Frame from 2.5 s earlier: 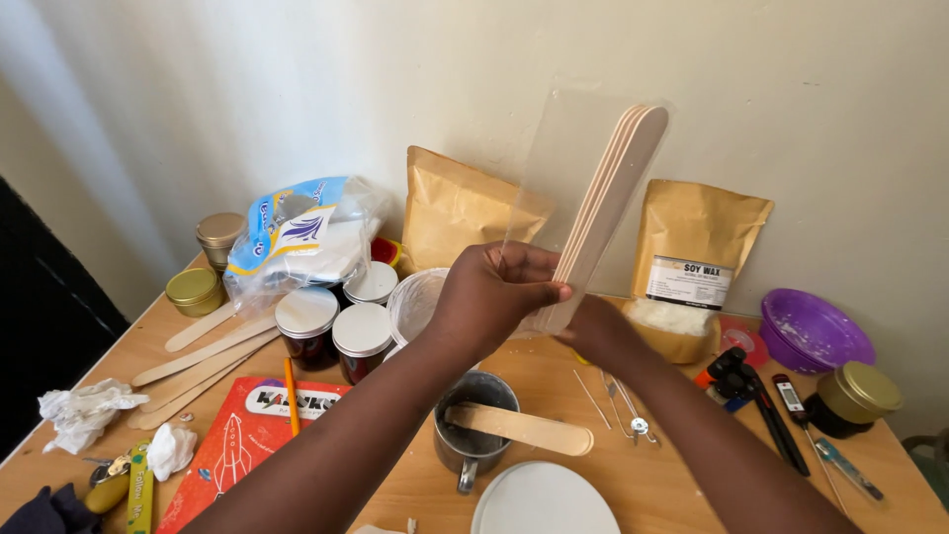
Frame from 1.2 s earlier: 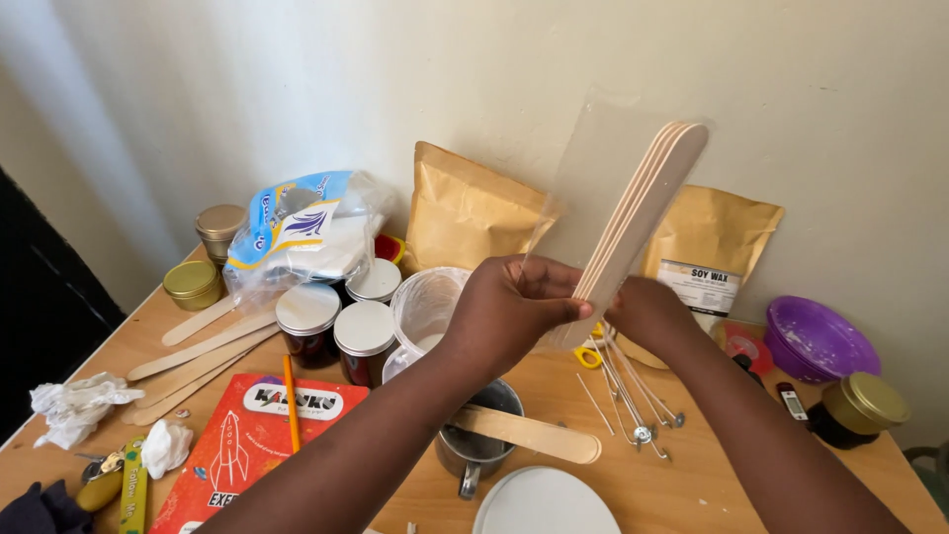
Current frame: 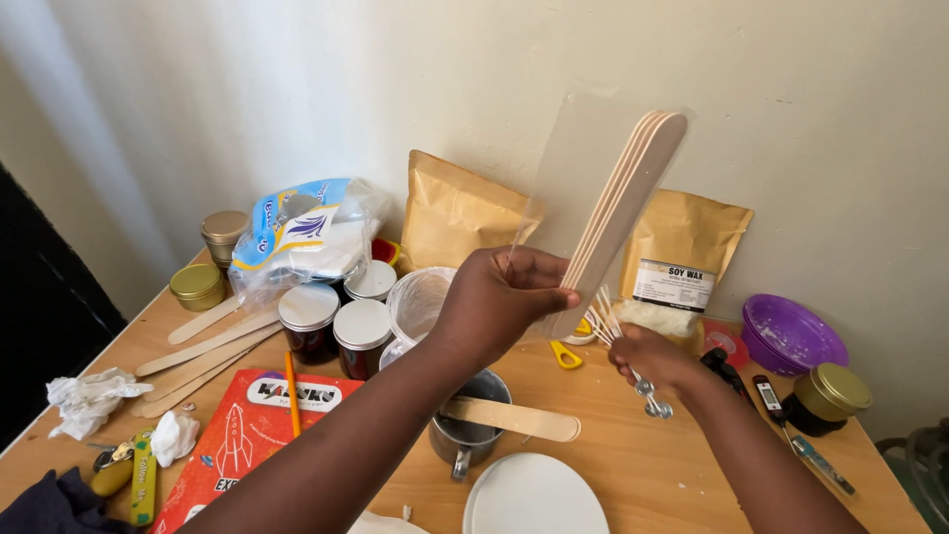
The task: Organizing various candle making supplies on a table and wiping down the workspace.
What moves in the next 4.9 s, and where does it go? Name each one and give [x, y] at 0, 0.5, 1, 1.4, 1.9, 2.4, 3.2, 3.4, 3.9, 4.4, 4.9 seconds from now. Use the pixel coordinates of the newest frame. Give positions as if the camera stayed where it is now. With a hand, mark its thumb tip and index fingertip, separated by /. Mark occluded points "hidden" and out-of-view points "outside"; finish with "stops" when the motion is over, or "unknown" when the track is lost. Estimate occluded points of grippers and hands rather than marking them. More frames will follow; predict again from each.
clear packet of wooden sticks: [611, 215] [581, 218] [585, 208] [551, 173] [552, 174] [516, 181] [525, 168] [509, 163] [538, 172] [521, 175] [525, 178]
bunch of candle wicks: [626, 356] [554, 337] [614, 342] [595, 331] [570, 316] [543, 299] stops
yellow-handled scissors: [565, 349] [563, 371] [589, 419] [589, 419] [589, 419] [589, 419] [589, 419] [589, 419] [599, 392] [556, 285] [553, 284]
roll of white tape: [578, 335] [564, 327] [585, 387] [585, 387] [585, 387] [590, 398] [534, 312] [521, 293] stops
left hand: [571, 303]/[572, 273] [550, 297]/[550, 269] [554, 294]/[555, 265] [530, 266]/[528, 236] [536, 267]/[530, 238] [510, 264]/[504, 238] [511, 264]/[507, 238] [499, 264]/[493, 236] [526, 265]/[516, 239] [512, 263]/[509, 241] [516, 267]/[507, 245]
right hand: [612, 352]/[615, 362] [556, 348]/[554, 347] [577, 318]/[582, 332] [546, 301]/[553, 301] [519, 315]/[520, 287] [564, 365]/[577, 374] [527, 309]/[524, 306] [542, 337]/[547, 320] [613, 418]/[604, 392] [550, 303]/[555, 292] [571, 438]/[570, 449]

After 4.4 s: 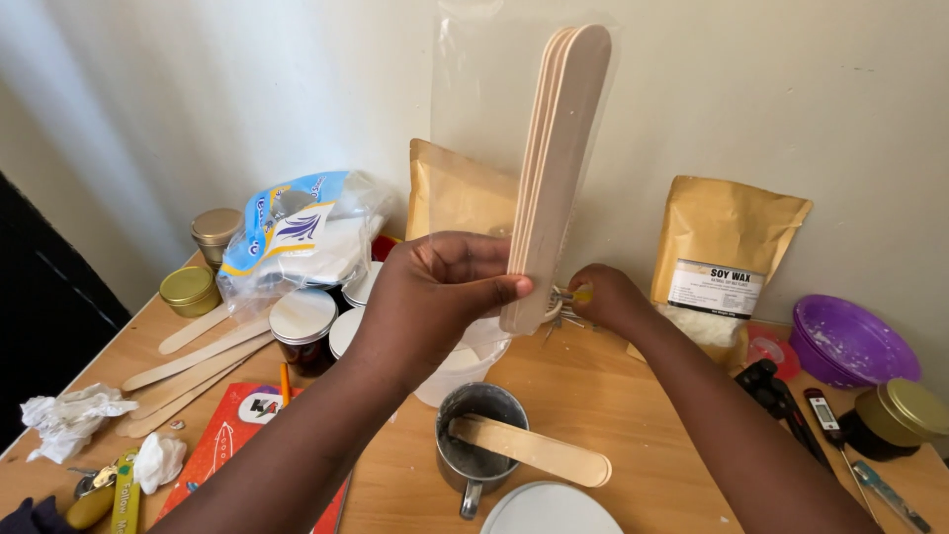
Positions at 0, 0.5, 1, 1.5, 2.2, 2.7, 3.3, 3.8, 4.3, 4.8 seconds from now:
clear packet of wooden sticks: [540, 175] [542, 190] [521, 193] [661, 215] [576, 280] [564, 295] [585, 313] stops
yellow-handled scissors: [580, 297] [601, 313] stops
plain brown paper pouch: [460, 202] [460, 202] [460, 202] [460, 202] [460, 202] [460, 202] [511, 110] [580, 123] [505, 130] [483, 198]
left hand: [530, 284]/[525, 255] [534, 290]/[523, 260] [520, 294]/[510, 260] [615, 313]/[598, 270] [473, 376]/[478, 374] [490, 211]/[491, 193] [467, 30]/[487, 35] outside [455, 26]/[489, 22] [474, 118]/[478, 123]
right hand: [571, 307]/[578, 295] [597, 468]/[595, 480] [586, 341]/[588, 336] [629, 275]/[624, 266] [613, 300]/[585, 276] [577, 312]/[574, 286] [582, 310]/[593, 270] [598, 206]/[570, 221] [550, 211]/[563, 243] [521, 256]/[520, 253]

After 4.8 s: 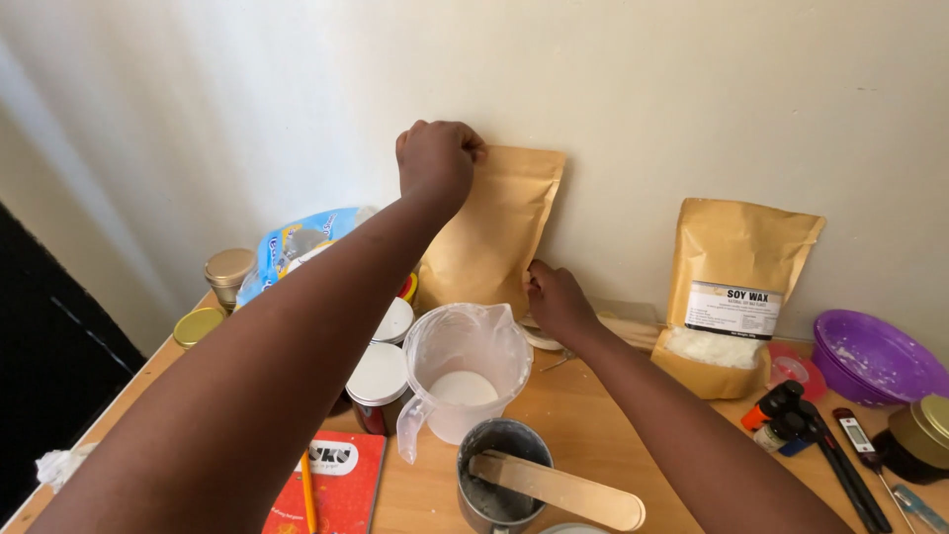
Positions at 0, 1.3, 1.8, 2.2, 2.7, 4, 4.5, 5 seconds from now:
plain brown paper pouch: [489, 230] [467, 234] stops
metal mug: [503, 475] [503, 475] [506, 486] [456, 484] [428, 474] stops
wooden stirring stick: [558, 490] [558, 490] [557, 496] [497, 518] [466, 497] stops
white kitchen scale: [571, 530] [571, 530] [571, 530] [571, 530] outside outside outside outside
left hand: [477, 152]/[481, 157] [414, 468]/[398, 413] [423, 440]/[410, 429] outside/[424, 474] outside outside outside outside
right hand: [530, 284]/[528, 282] [658, 493]/[666, 434] [547, 524]/[542, 440] [511, 524]/[509, 458] outside outside outside outside

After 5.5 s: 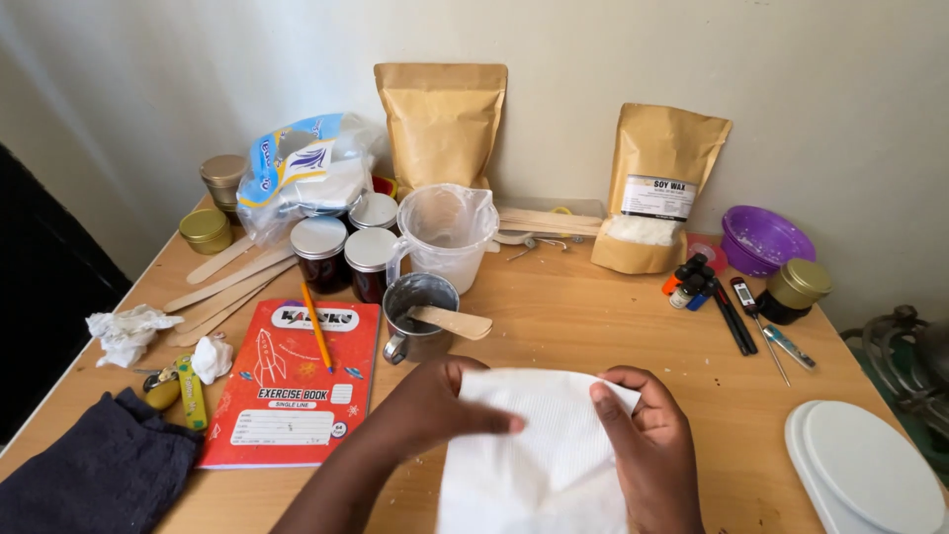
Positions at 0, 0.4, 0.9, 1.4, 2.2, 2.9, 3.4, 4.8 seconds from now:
white paper towel: [537, 452] [556, 444] [565, 467] [569, 466] [608, 445] [734, 391] [692, 350] [572, 364]
left hand: [524, 443]/[501, 425] [522, 407]/[519, 389] [581, 418]/[539, 352] [554, 395]/[550, 401] [603, 449]/[602, 461] [501, 386]/[512, 390] [526, 397]/[532, 405] [542, 351]/[547, 352]
right hand: [594, 395]/[598, 385] [607, 394]/[587, 375] [600, 450]/[579, 406] [631, 429]/[627, 443] [638, 448]/[660, 392] [755, 386]/[738, 348] [692, 347]/[672, 313] [580, 348]/[558, 340]

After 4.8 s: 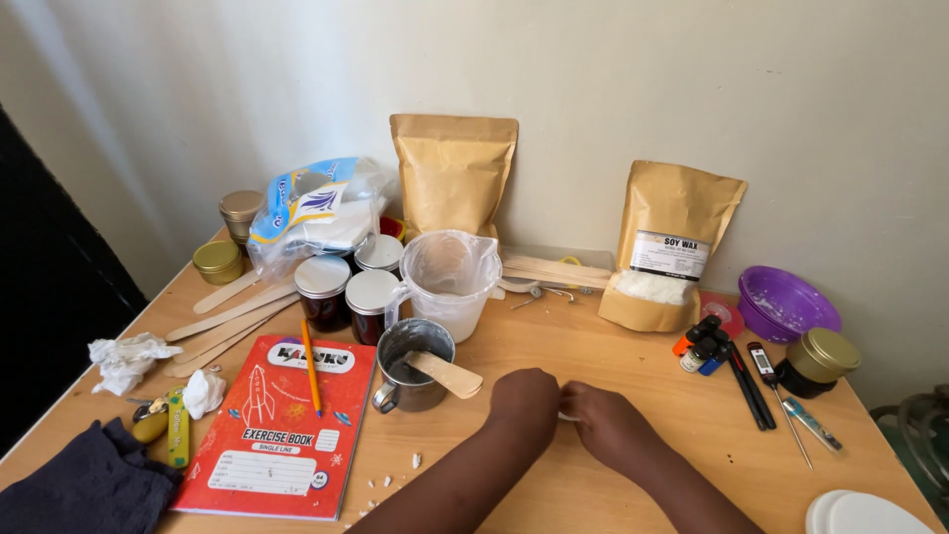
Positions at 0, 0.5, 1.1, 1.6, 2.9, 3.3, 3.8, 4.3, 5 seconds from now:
white paper towel: [568, 415] [568, 316] [521, 344] [587, 356] [618, 341] [628, 362] [630, 469] [692, 423] [652, 434]
left hand: [538, 398]/[543, 399] [572, 332]/[573, 336] [542, 356]/[534, 346] [552, 380]/[560, 373] [587, 353]/[596, 343] [599, 381]/[601, 381] [583, 453]/[604, 463] [648, 422]/[658, 424] [614, 419]/[641, 430]
right hand: [578, 399]/[556, 388] [583, 342]/[583, 336] [537, 341]/[524, 336] [599, 364]/[569, 361] [623, 343]/[606, 341] [640, 359]/[611, 360] [662, 476]/[631, 474] [725, 438]/[685, 413] [693, 468]/[659, 432]

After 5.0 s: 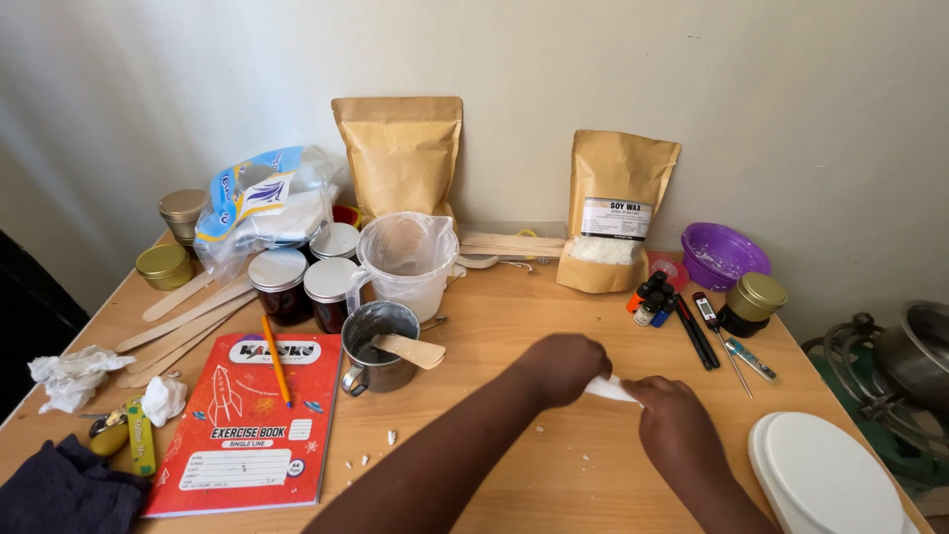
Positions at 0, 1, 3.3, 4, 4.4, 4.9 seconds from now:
white paper towel: [611, 389] [447, 356] [599, 450] [596, 444] [550, 327] [500, 382]
left hand: [576, 379]/[601, 386] [473, 384]/[472, 363] [579, 421]/[584, 427] [528, 452]/[546, 453] [528, 331]/[526, 334] [502, 412]/[500, 405]
right hand: [649, 414]/[618, 386] [465, 358]/[444, 342] [642, 497]/[622, 467] [596, 472]/[586, 436] [574, 335]/[553, 327] [515, 394]/[495, 393]

